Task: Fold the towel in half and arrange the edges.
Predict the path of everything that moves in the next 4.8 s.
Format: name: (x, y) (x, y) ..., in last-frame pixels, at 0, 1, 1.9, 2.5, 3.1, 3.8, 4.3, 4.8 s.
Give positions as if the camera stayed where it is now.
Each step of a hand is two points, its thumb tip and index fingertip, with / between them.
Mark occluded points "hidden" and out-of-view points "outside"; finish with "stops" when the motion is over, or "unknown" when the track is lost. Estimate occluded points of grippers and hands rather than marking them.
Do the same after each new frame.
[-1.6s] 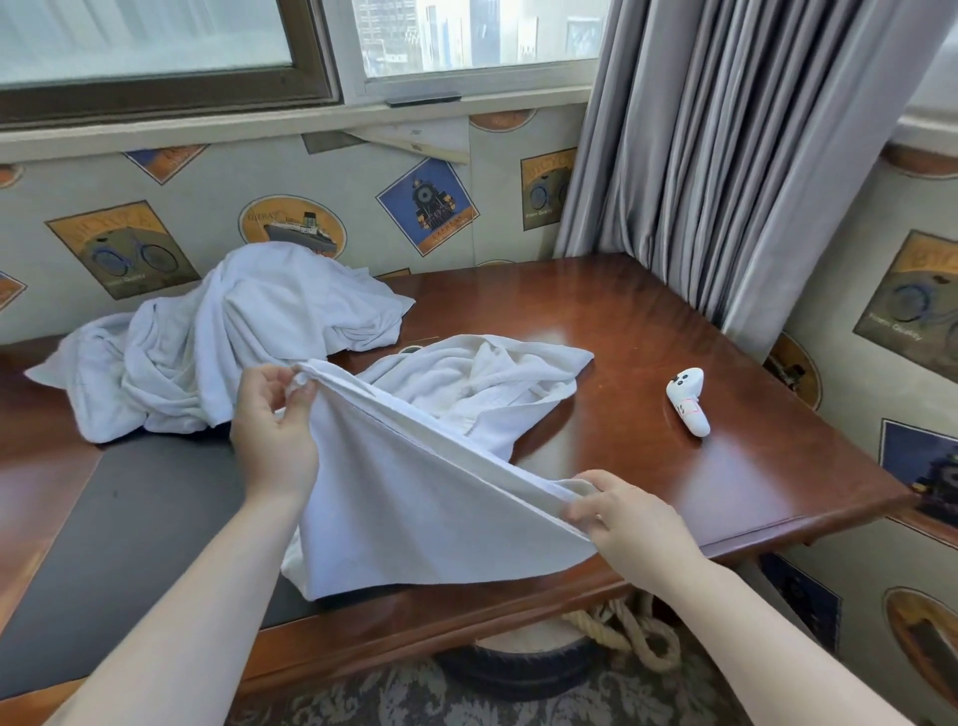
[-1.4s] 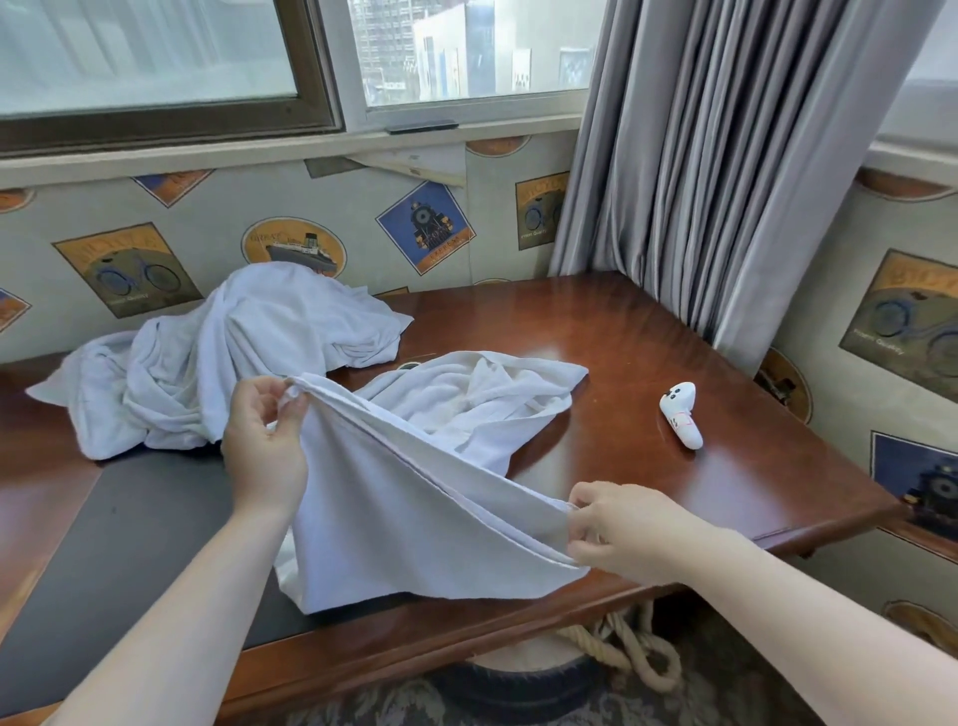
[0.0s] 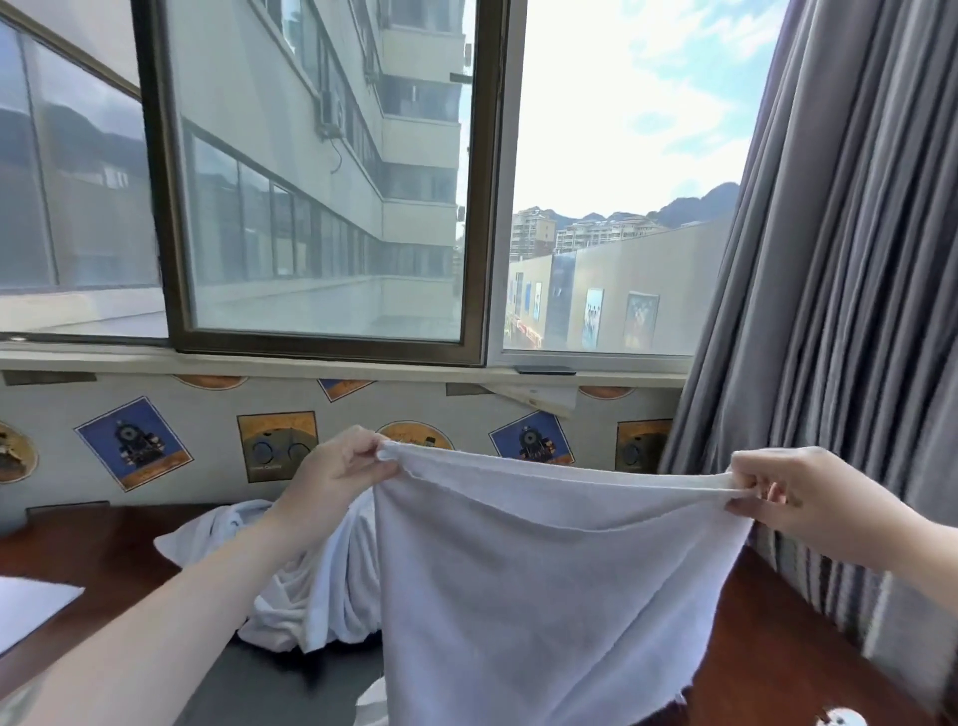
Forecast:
white towel: (539, 591) outside outside outside outside (572, 437) (567, 231) (563, 77)
left hand: (392, 462)/(395, 464) outside outside outside outside (389, 170)/(411, 205) outside outside
right hand: (732, 509)/(769, 506) outside outside outside outside (809, 252)/(848, 267) outside/(940, 3) outside

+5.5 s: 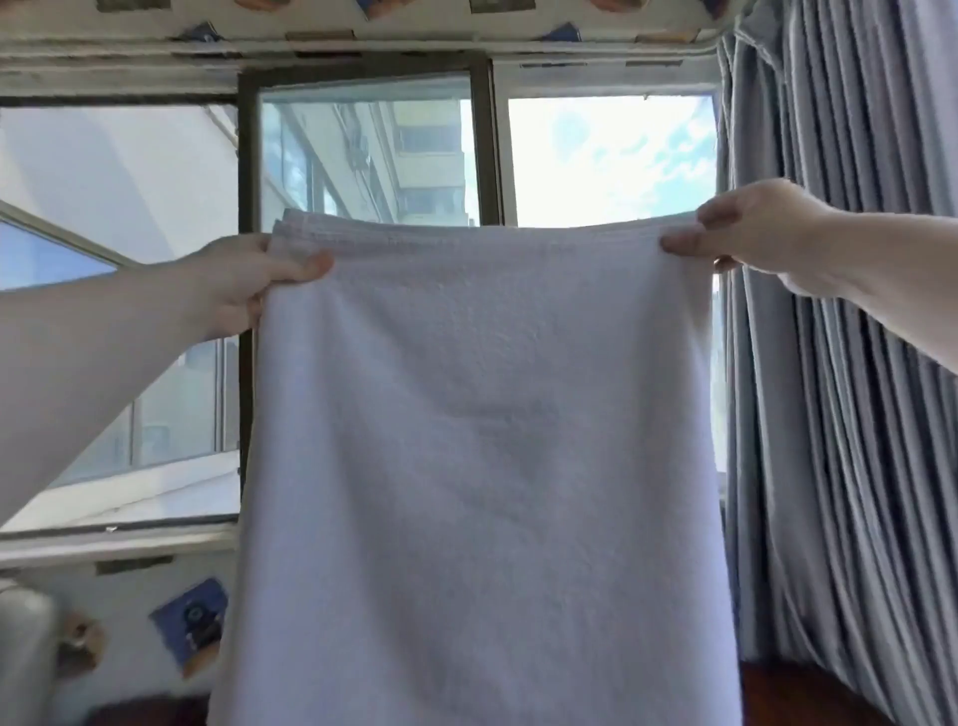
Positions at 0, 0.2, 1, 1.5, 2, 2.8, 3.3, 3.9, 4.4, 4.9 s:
white towel: (486, 486) (459, 581) (586, 536) (592, 703) outside outside outside outside outside outside
left hand: (333, 262)/(337, 256) (333, 306)/(326, 293) (481, 342)/(467, 348) (384, 651)/(373, 660) outside outside unknown
right hand: (653, 244)/(680, 224) (636, 298)/(665, 308) (701, 324)/(706, 336) (543, 443)/(534, 434) (337, 690)/(337, 689) outside outside outside outside outside

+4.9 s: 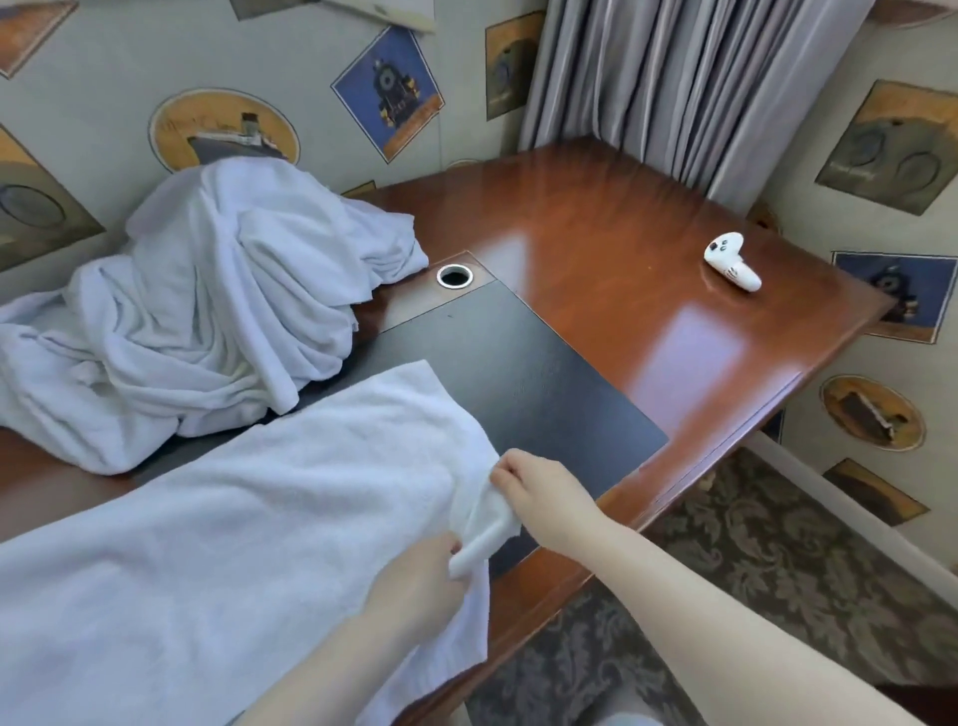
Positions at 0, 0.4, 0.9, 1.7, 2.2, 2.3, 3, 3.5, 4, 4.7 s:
white towel: (225, 569) (181, 610) (156, 664) (94, 679) (163, 661) (166, 669) (184, 681) (206, 691) (231, 674) (272, 650)
left hand: (470, 559)/(468, 560) (259, 472)/(271, 487) (226, 581)/(231, 573) (274, 583)/(266, 576) (266, 572)/(253, 567) (261, 573)/(248, 562) (367, 576)/(382, 568) (391, 564)/(401, 592) (493, 590)/(476, 587) (536, 626)/(524, 613)
right hand: (495, 468)/(497, 487) (505, 495)/(499, 482) (444, 563)/(461, 567) (417, 495)/(445, 490) (467, 535)/(474, 526) (495, 556)/(497, 543) (463, 567)/(471, 546) (544, 611)/(553, 606) (439, 482)/(438, 494) (462, 449)/(446, 475)

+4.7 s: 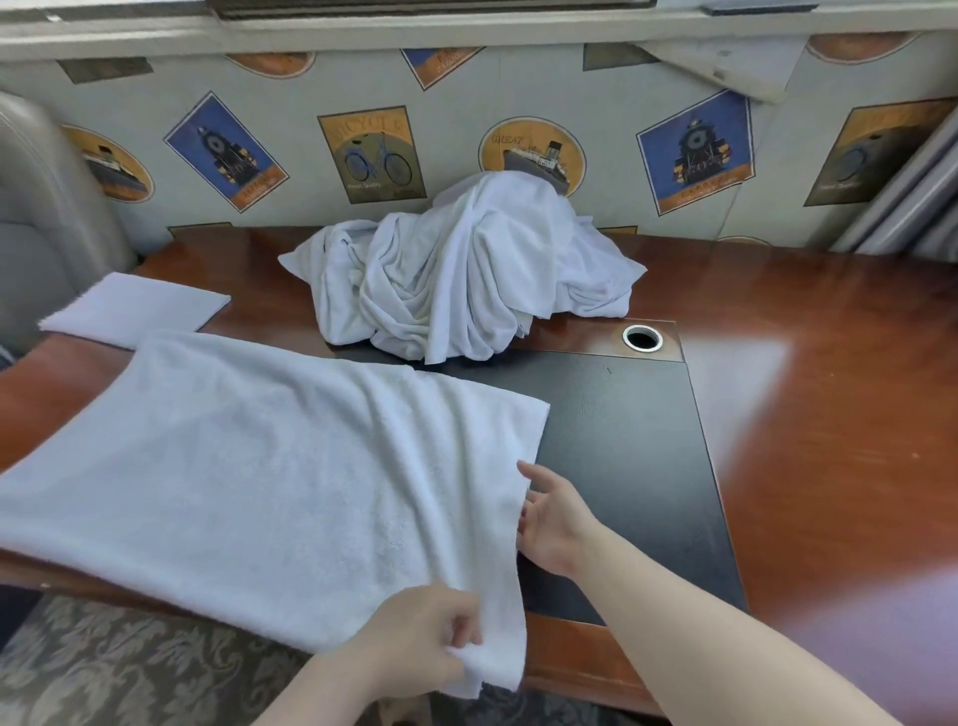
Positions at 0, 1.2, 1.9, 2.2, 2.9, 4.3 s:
white towel: (292, 486) (300, 457) (285, 463) (277, 463) (301, 460) (314, 475)
left hand: (451, 654)/(453, 636) (484, 597)/(486, 558) (428, 540)/(424, 530) (392, 479)/(390, 505) (519, 626)/(506, 615) (493, 556)/(492, 563)
right hand: (511, 471)/(489, 484) (509, 391)/(521, 397) (498, 460)/(482, 468) (478, 439)/(462, 440) (531, 583)/(528, 596) (528, 518)/(501, 540)

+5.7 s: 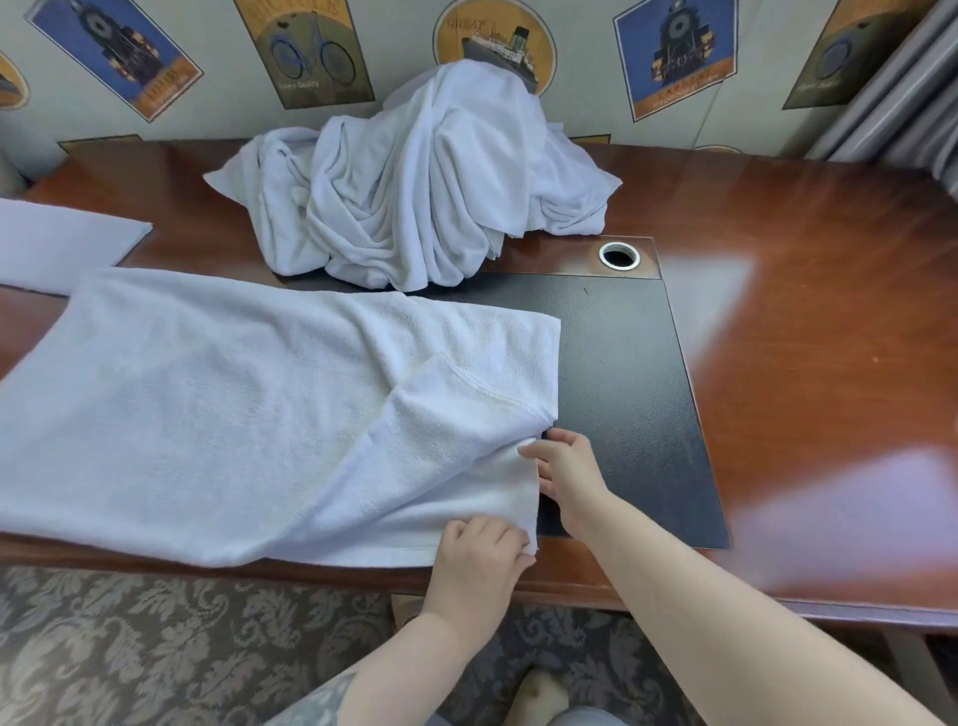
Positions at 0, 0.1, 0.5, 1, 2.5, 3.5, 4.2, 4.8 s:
white towel: (277, 419) (274, 421) (278, 411) (299, 400) (320, 397) (346, 415) (346, 419) (349, 408)
left hand: (536, 582)/(526, 569) (527, 571)/(519, 565) (516, 528)/(495, 543) (498, 532)/(495, 542) (537, 528)/(539, 528) (541, 553)/(540, 537) (561, 569)/(556, 570) (555, 549)/(541, 531)
right hand: (523, 454)/(534, 440) (515, 439)/(517, 438) (549, 327)/(501, 344) (536, 285)/(508, 302) (507, 445)/(476, 451) (547, 533)/(551, 528) (551, 559)/(555, 553) (546, 517)/(545, 518)

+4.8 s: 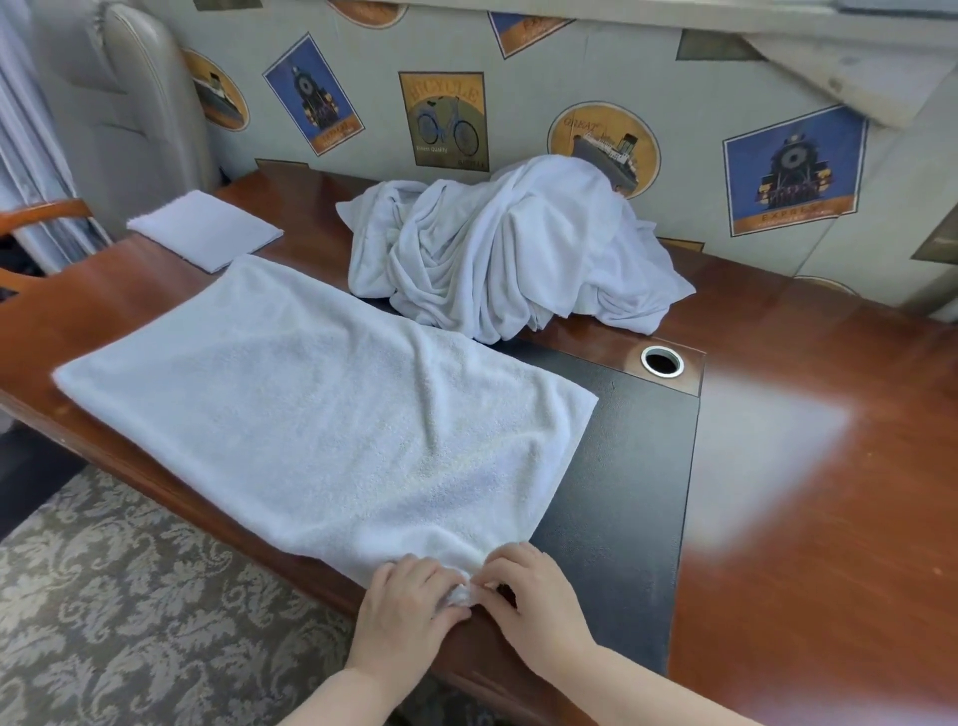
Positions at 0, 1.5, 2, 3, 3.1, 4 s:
white towel: (337, 419) (319, 380) stops
left hand: (473, 625)/(463, 599) (345, 420)/(338, 415) (346, 427)/(338, 423) (340, 421)/(331, 416) (339, 423)/(330, 417) (313, 417)/(302, 415)
right hand: (472, 587)/(472, 589) (573, 361)/(570, 355) (554, 356)/(559, 369) (547, 385)/(554, 378) (542, 385)/(552, 375) (565, 391)/(549, 373)

